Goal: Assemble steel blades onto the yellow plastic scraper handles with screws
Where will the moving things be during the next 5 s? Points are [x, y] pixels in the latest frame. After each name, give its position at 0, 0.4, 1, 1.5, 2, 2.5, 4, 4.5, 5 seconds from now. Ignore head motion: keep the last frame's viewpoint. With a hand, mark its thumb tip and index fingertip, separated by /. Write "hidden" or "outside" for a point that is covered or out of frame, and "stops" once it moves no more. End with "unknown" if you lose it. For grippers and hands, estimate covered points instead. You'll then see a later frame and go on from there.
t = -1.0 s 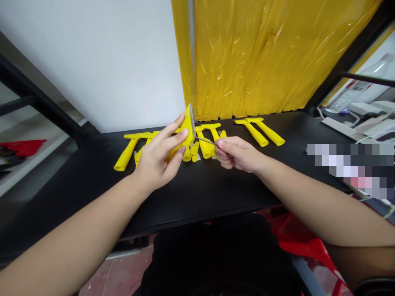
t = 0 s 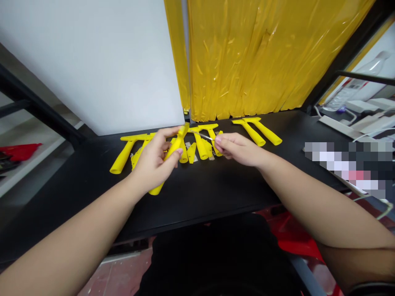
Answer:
yellow scraper with fitted blade: [174, 151] [170, 154] [182, 158] [209, 135] [229, 126] [229, 133] [229, 128] [234, 129] [228, 122]
small red-handled screwdriver: [214, 140] [212, 140] [184, 175] hidden hidden hidden [255, 127] [255, 127] [257, 122]
left hand: [181, 151]/[176, 131] [176, 142]/[171, 135] [183, 144]/[173, 139] [185, 146]/[179, 136] [191, 153]/[187, 145] [194, 160]/[190, 155] [234, 145]/[235, 147] [243, 144]/[243, 146] [231, 144]/[232, 141]
right hand: [213, 138]/[224, 152] [211, 143]/[212, 151] [186, 197]/[178, 175] [209, 171]/[205, 146] [226, 135]/[226, 128] [228, 142]/[225, 133] [248, 139]/[255, 135] [248, 138]/[255, 136] [249, 131]/[257, 130]

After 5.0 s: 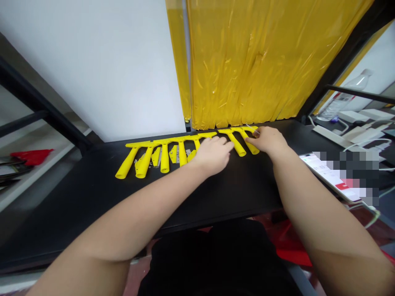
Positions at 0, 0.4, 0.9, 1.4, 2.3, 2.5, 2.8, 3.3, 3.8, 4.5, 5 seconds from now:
small red-handled screwdriver: [253, 132] [215, 139] hidden hidden [236, 167] [233, 168] stops
yellow plastic scraper handle: [209, 136] [212, 147] [212, 141] [190, 147] [182, 155] [182, 156] [182, 156] stops
yellow clamp plate with two holes: [219, 146] [219, 146] [219, 146] [219, 146] [219, 146] [219, 146] [219, 147] [222, 148] [228, 147] [214, 183] [214, 183]
left hand: [228, 152]/[230, 149] [183, 150]/[186, 151] [189, 153]/[191, 155] [191, 144]/[192, 145] [190, 148]/[193, 146] [190, 148]/[193, 146] [191, 148]/[194, 148] [192, 150]/[194, 151] stops
right hand: [246, 139]/[254, 139] [211, 146]/[217, 146] [214, 148]/[218, 141] [200, 154]/[207, 150] [242, 169]/[242, 170] [229, 161]/[228, 160] [221, 145]/[218, 144] [221, 152]/[219, 148] [228, 145]/[226, 143] [221, 160]/[216, 160] [221, 157]/[214, 158]

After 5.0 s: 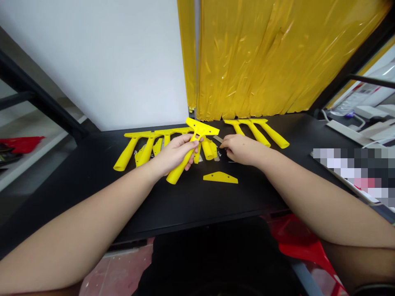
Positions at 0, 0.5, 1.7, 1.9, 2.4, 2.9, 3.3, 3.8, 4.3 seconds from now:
yellow plastic scraper handle: [189, 150] [191, 151] [190, 151] [191, 152] [191, 150] [190, 148] [191, 147] [198, 151] [199, 152]
steel scraper blade: [220, 141] [225, 144] [225, 144] [223, 142] [223, 142] [220, 141] [220, 141] [227, 135] [220, 145]
left hand: [199, 142]/[201, 143] [200, 143]/[198, 150] [200, 143]/[202, 147] [201, 142]/[201, 149] [199, 139]/[196, 142] [198, 140]/[195, 137] [195, 136]/[195, 135] [204, 155]/[206, 146] [200, 155]/[207, 149]
right hand: [228, 150]/[220, 151] [234, 147]/[226, 149] [235, 148]/[232, 148] [234, 156]/[232, 154] [222, 183]/[220, 177] [223, 151]/[222, 152] [223, 143]/[223, 143] [225, 138]/[225, 133] [216, 149]/[223, 144]

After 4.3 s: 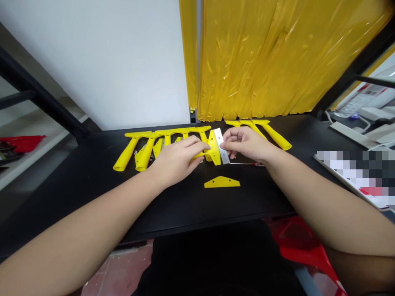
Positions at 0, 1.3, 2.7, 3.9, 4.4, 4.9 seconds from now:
steel scraper blade: [222, 146] [230, 135] [224, 153] [221, 148] stops
left hand: [201, 156]/[208, 150] [199, 156]/[205, 149] [202, 156]/[209, 152] [203, 156]/[213, 151] [198, 159]/[218, 154] [196, 158]/[223, 155]
right hand: [217, 150]/[224, 145] [228, 132]/[224, 134] [219, 147]/[222, 136] [214, 144]/[221, 133] [212, 148]/[223, 147] [214, 140]/[223, 146]

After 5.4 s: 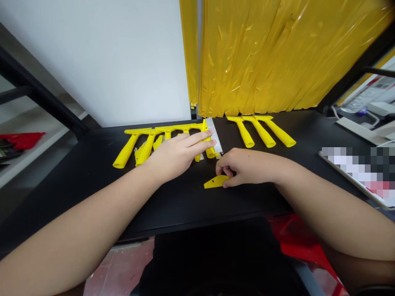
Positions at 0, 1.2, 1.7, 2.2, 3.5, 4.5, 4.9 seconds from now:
yellow plastic scraper handle: [196, 144] [203, 150] stops
yellow clamp plate with two holes: [219, 181] [227, 146] [224, 145] [222, 146] [222, 148] stops
steel scraper blade: [214, 136] [221, 146] [223, 150] [225, 151] [221, 151] [225, 149] [224, 148]
left hand: [192, 148]/[214, 143] [197, 156]/[216, 156] [201, 155]/[217, 151] [202, 155]/[217, 152] stops
right hand: [226, 187]/[223, 181] [223, 147]/[227, 132] [220, 148]/[230, 129] [217, 149]/[227, 130] [221, 145]/[220, 131] [220, 148]/[222, 137] [218, 147]/[222, 136]

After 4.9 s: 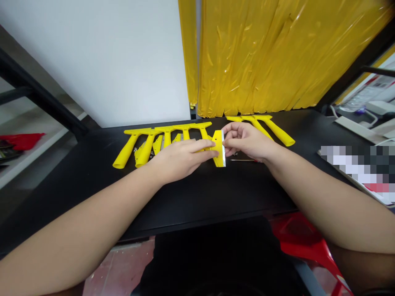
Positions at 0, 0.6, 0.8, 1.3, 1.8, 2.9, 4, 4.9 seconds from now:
yellow clamp plate with two holes: [218, 148] [219, 149] [219, 150] [221, 149] [219, 150] [221, 154] stops
steel scraper blade: [223, 148] [224, 149] [224, 150] [226, 149] [225, 150] [226, 154] [227, 158] [227, 158]
small steel screw: hidden hidden hidden hidden [235, 151] [234, 137] [222, 144] [220, 145]
right hand: [218, 147]/[221, 136] [214, 151]/[218, 145] [216, 153]/[218, 146] [216, 147]/[220, 147] [238, 149]/[239, 151] [233, 136]/[234, 140] [217, 147]/[223, 139] [216, 150]/[221, 139]

